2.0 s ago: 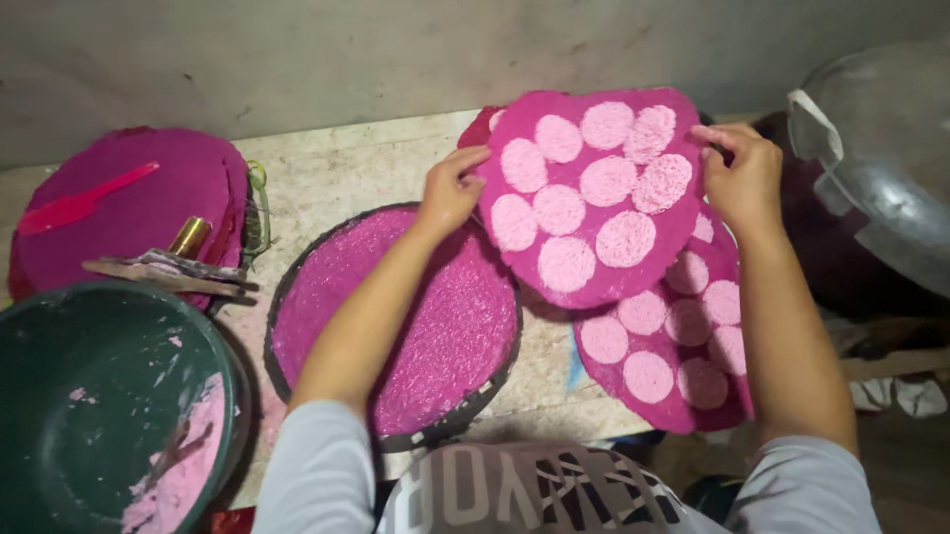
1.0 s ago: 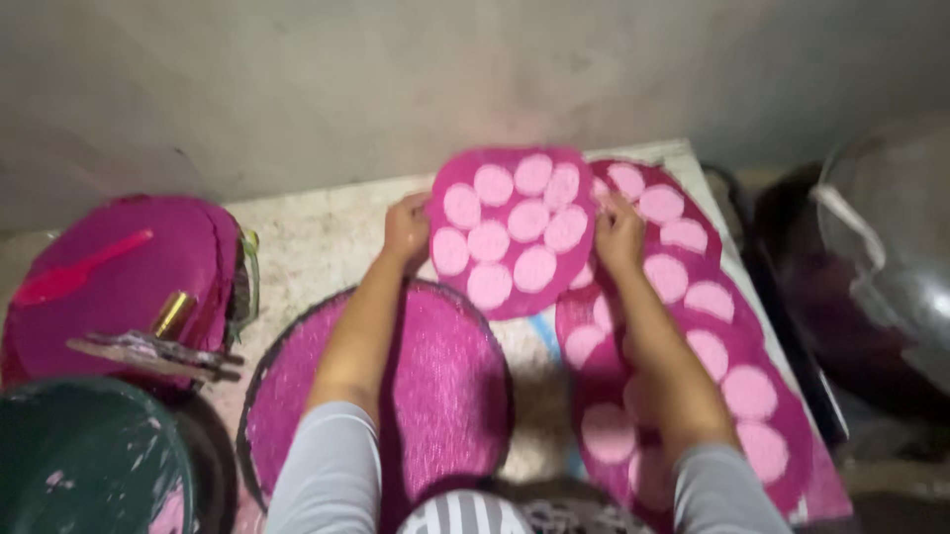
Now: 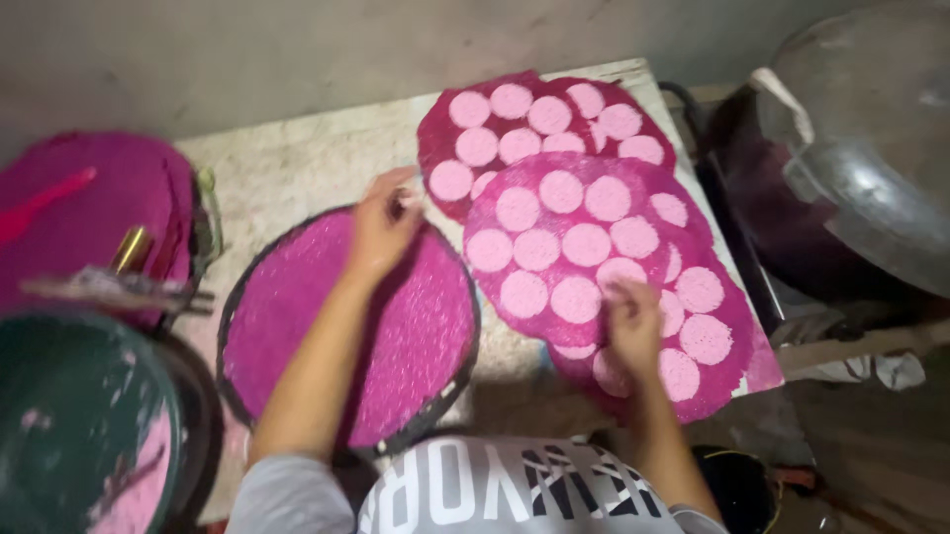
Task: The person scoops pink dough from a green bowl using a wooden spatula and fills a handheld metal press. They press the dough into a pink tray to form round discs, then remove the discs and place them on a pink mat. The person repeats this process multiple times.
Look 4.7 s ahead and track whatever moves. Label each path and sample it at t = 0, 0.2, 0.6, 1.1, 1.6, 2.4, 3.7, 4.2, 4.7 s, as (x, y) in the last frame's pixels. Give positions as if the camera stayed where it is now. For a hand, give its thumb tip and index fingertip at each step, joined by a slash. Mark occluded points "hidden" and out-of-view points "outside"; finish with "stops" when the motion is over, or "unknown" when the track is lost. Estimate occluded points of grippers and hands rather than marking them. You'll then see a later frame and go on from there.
round black tray with pink liner: (350, 329) (366, 315) (344, 327) (355, 314) (259, 364) stops
thin white ring mold: hidden hidden hidden (213, 474) (211, 450) (207, 434) stops
wood-handled metal dough press: (119, 285) (119, 285) (119, 285) (119, 285) (119, 285) outside outside (139, 520) (142, 513)
wooden spatula: (122, 482) (122, 482) (122, 482) (122, 482) (122, 482) (122, 482) (118, 468) (139, 423) (196, 465)
left hand: (413, 210)/(408, 179) (298, 309)/(270, 284) (271, 437)/(242, 423) (214, 485)/(203, 464) (216, 498)/(217, 481) outside outside outside outside
right hand: (614, 293)/(610, 278) (511, 330)/(509, 303) (447, 332)/(435, 327) (463, 335)/(455, 362) (274, 299)/(269, 275) outside (14, 523)/outside (48, 498)/(63, 476) (117, 531)/(117, 531)

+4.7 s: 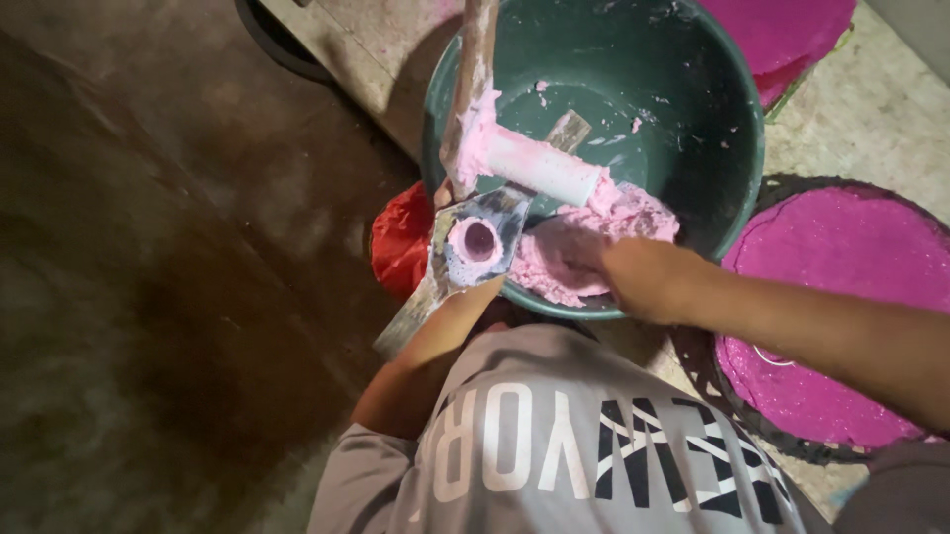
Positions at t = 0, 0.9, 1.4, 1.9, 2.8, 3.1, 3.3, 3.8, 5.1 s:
wood-handled metal dough press: (478, 223) (571, 193) (537, 178) (534, 167) (509, 85) (507, 76) (542, 142) (507, 158) (499, 82)
wooden spatula: (586, 261) (753, 183) (730, 223) (709, 201) (641, 167) (592, 198) (681, 182) (763, 243) (580, 195)
left hand: (514, 242)/(504, 211) (590, 223)/(610, 150) (538, 198)/(561, 154) (541, 184)/(564, 127) (530, 99)/(517, 49) (524, 94)/(491, 0) (532, 136)/(545, 65) (539, 177)/(545, 125) (519, 93)/(469, 20)
right hand: (612, 283)/(587, 272) (778, 218)/(708, 176) (718, 266)/(697, 231) (676, 238)/(677, 218) (649, 208)/(640, 159) (632, 234)/(617, 187) (683, 195)/(677, 189) (745, 265)/(716, 218) (600, 223)/(591, 182)

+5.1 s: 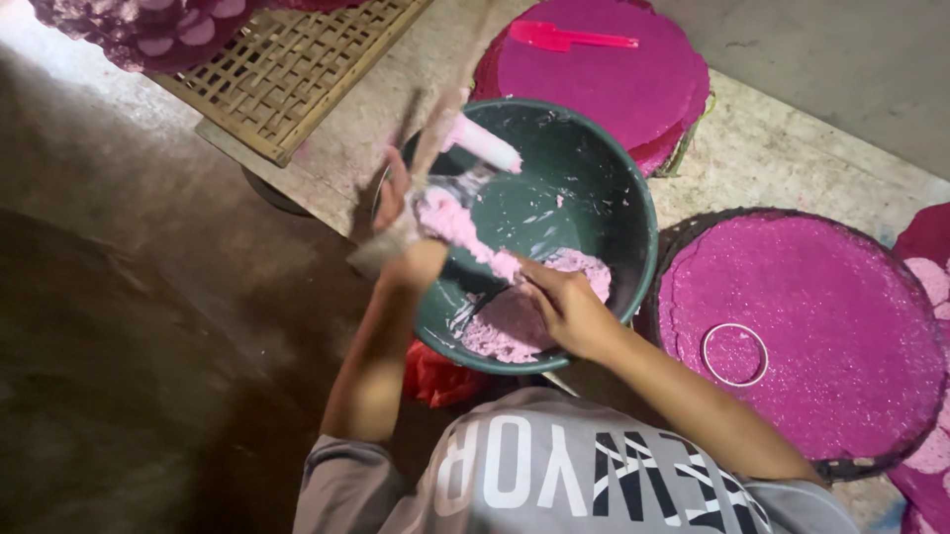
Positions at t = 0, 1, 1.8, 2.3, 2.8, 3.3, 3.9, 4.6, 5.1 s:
wood-handled metal dough press: (433, 196) (735, 441) (842, 450) (918, 402) (916, 400) (859, 367) (853, 359) (850, 359) (842, 342)
left hand: (447, 201)/(394, 160) (678, 401)/(699, 383) (734, 291)/(840, 275) (734, 255)/(741, 231) (799, 277)/(849, 264) (739, 250)/(754, 254) (733, 245)/(756, 254) (744, 241)/(767, 251) (761, 218)/(780, 228)
right hand: (532, 289)/(515, 258) (858, 524)/(866, 503) outside/(852, 493) outside/(897, 441) outside/(931, 490) (944, 412)/(883, 456) (914, 398)/(903, 455) (902, 397)/(887, 455) (887, 380)/(852, 391)

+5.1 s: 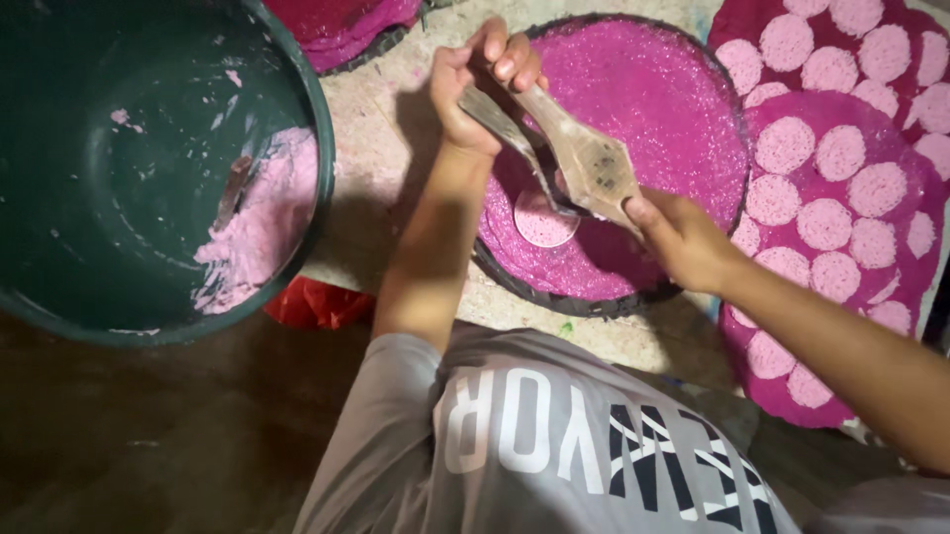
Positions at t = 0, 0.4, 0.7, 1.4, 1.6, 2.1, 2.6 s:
thin white ring mold: (546, 214) (560, 212) (566, 212) (559, 154) (561, 174) (564, 199) (564, 199)
wood-handled metal dough press: (591, 171) (723, 208) (792, 238) (817, 228) (795, 223) (627, 218) (568, 179)
left hand: (468, 42)/(492, 51) (554, 250)/(560, 149) (560, 252)/(564, 156) (534, 198)/(541, 169) (555, 213)/(552, 208) (496, 99)/(579, 76) (429, 90)/(459, 109)
right hand: (639, 198)/(625, 212) (778, 303)/(694, 255) (831, 335)/(768, 254) (854, 313)/(761, 264) (831, 312)/(757, 246) (690, 229)/(660, 282) (620, 188)/(630, 235)

